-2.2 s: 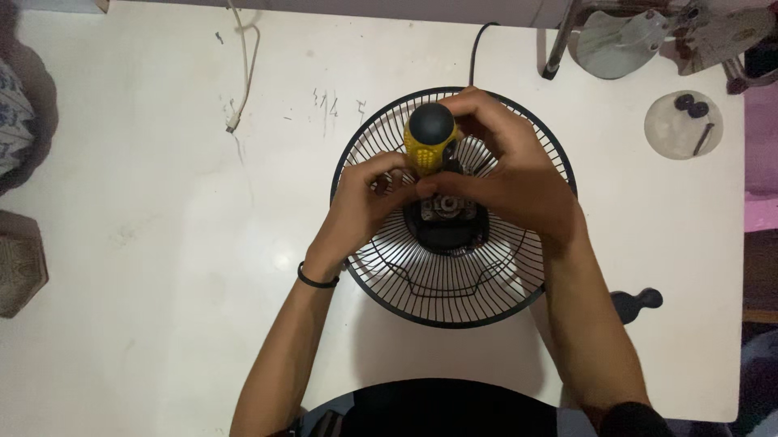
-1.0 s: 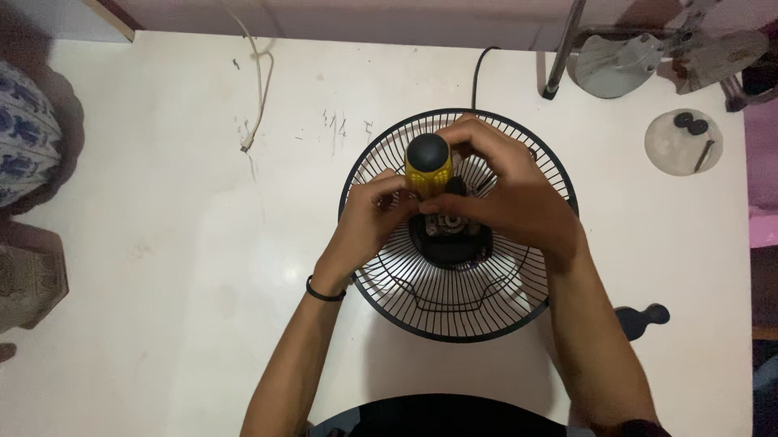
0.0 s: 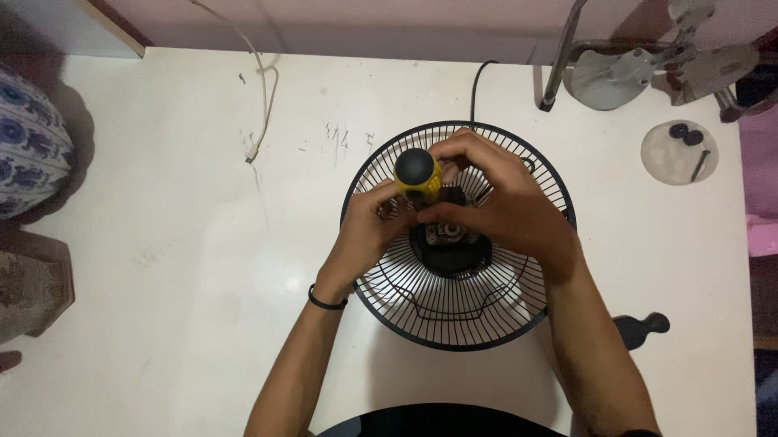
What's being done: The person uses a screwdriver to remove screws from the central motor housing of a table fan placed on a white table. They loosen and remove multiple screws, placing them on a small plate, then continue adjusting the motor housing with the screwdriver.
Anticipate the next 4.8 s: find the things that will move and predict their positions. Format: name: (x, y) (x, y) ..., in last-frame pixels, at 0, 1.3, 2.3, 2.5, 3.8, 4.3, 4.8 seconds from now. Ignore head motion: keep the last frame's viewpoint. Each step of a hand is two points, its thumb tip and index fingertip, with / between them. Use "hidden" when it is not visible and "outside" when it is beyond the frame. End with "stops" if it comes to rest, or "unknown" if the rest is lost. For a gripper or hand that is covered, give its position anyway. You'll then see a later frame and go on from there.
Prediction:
left hand: (416, 216)/(426, 183) (415, 214)/(428, 198) (412, 215)/(424, 182) (416, 216)/(423, 177) (413, 213)/(419, 202) (414, 212)/(419, 196) (411, 208)/(418, 202)

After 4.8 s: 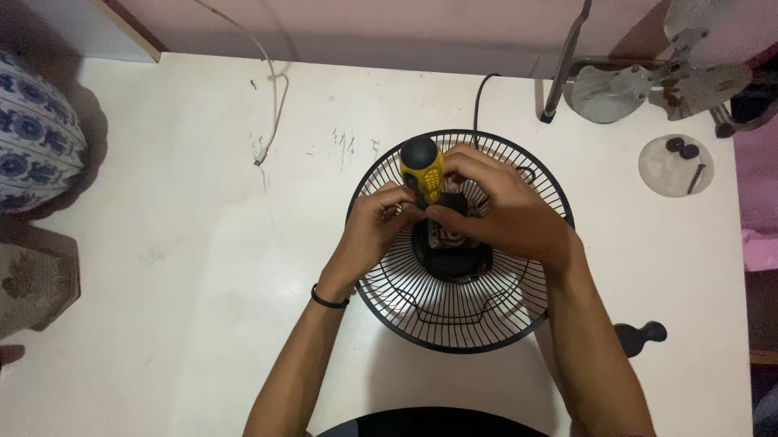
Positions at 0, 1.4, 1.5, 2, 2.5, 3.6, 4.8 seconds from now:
yellow and black screwdriver: (424, 177) (436, 171) (436, 168) (438, 165) (440, 166) (451, 152) (445, 165)
left hand: (419, 212)/(426, 207) (422, 217)/(430, 202) (423, 215)/(431, 198) (420, 220)/(431, 205) (426, 223)/(432, 206) (433, 236)/(441, 207) (430, 232)/(436, 211)
right hand: (427, 222)/(424, 180) (428, 225)/(426, 167) (431, 225)/(430, 171) (429, 220)/(429, 170) (424, 222)/(427, 177) (439, 208)/(439, 172) (437, 216)/(436, 175)

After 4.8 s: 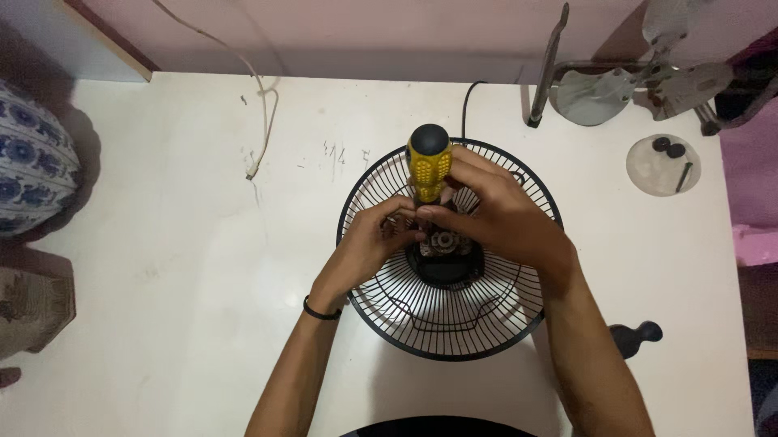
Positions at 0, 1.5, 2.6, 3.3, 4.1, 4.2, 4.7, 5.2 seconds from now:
yellow and black screwdriver: (428, 172) (430, 165) (424, 184) (420, 174) (410, 179) (407, 181) (419, 176) (442, 152)
right hand: (422, 223)/(419, 182) (422, 219)/(418, 181) (415, 229)/(409, 187) (417, 221)/(415, 181) (413, 224)/(407, 178) (412, 227)/(409, 178) (412, 224)/(422, 199) (422, 208)/(420, 159)

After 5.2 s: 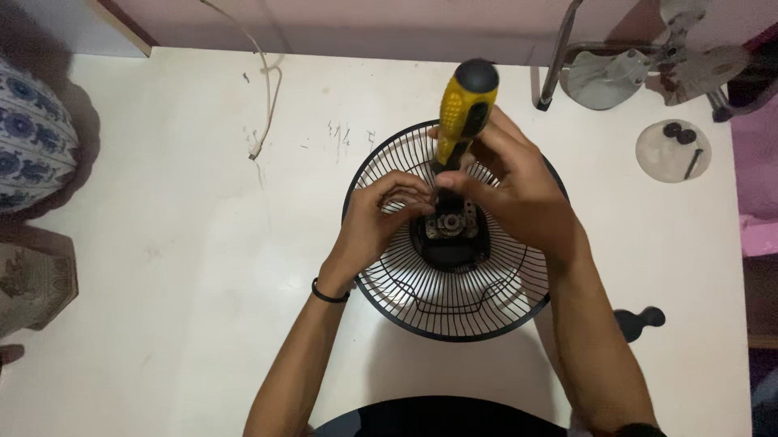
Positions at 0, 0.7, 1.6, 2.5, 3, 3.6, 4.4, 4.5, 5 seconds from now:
yellow and black screwdriver: (459, 125) (520, 112) (609, 207) (564, 251) (568, 287) (561, 277) stops
long dark screw: hidden (446, 204) (522, 258) (582, 261) (611, 258) (635, 250) (698, 204) (702, 198) (727, 181)
left hand: (425, 211)/(428, 191) (434, 210)/(437, 194) (513, 241)/(517, 229) (589, 250)/(594, 233) (616, 241)/(625, 230) (646, 230)/(656, 219) (716, 200)/(700, 201) (717, 199)/(701, 196) (735, 171)/(721, 172)
right hand: (437, 184)/(434, 133) (492, 155)/(501, 107) (598, 233)/(615, 197) (562, 267)/(577, 244) (564, 268)/(576, 252) (635, 255)/(620, 244) (689, 222)/(678, 217) (689, 217)/(681, 216) (747, 196)/(757, 191)

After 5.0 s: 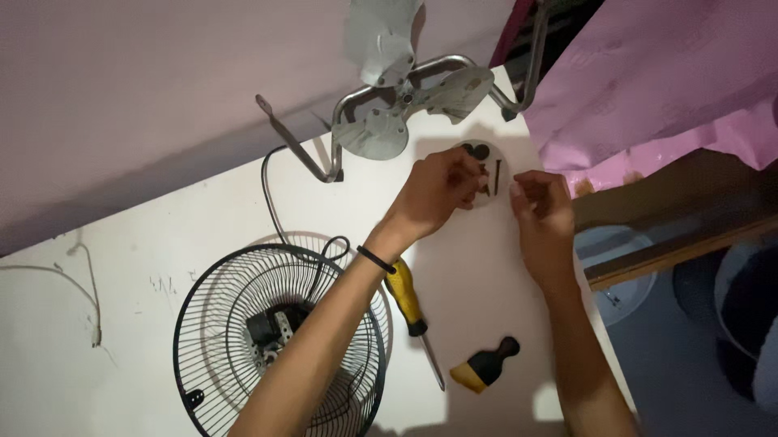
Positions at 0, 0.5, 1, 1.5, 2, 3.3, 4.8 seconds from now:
long dark screw: (485, 187) (487, 167) (487, 162) (488, 163) hidden (473, 160) (473, 160)
fan motor: (272, 334) (272, 334) (272, 334) (272, 334) (272, 334) (272, 334) (277, 313)
left hand: (482, 179)/(479, 179) (484, 171)/(479, 165) (484, 171)/(473, 162) (477, 175)/(476, 142) (481, 174)/(480, 122) (470, 210)/(479, 191) (282, 370)/(245, 293)
right hand: (513, 187)/(519, 178) (495, 199)/(511, 169) (490, 201)/(503, 177) (487, 203)/(501, 180) (491, 204)/(500, 179) (487, 209)/(494, 187) (300, 334)/(292, 300)

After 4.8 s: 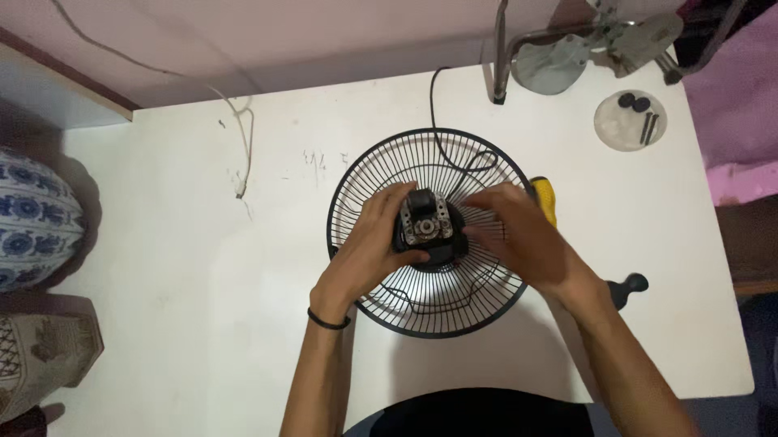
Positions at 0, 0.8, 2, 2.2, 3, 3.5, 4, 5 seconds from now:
fan motor: (425, 218) (427, 220) (423, 224) (426, 228) (432, 239) (428, 234) (426, 231) (436, 232)
left hand: (427, 265)/(413, 186) (427, 260)/(406, 194) (416, 239)/(402, 212) (415, 239)/(404, 216) (425, 238)/(406, 208) (422, 206)/(417, 200) (445, 303)/(400, 214) (385, 272)/(380, 243)
right hand: (464, 232)/(463, 200) (438, 249)/(427, 191) (436, 256)/(435, 185) (434, 269)/(425, 199) (444, 289)/(420, 217) (448, 261)/(432, 214) (446, 250)/(437, 216) (444, 261)/(447, 222)

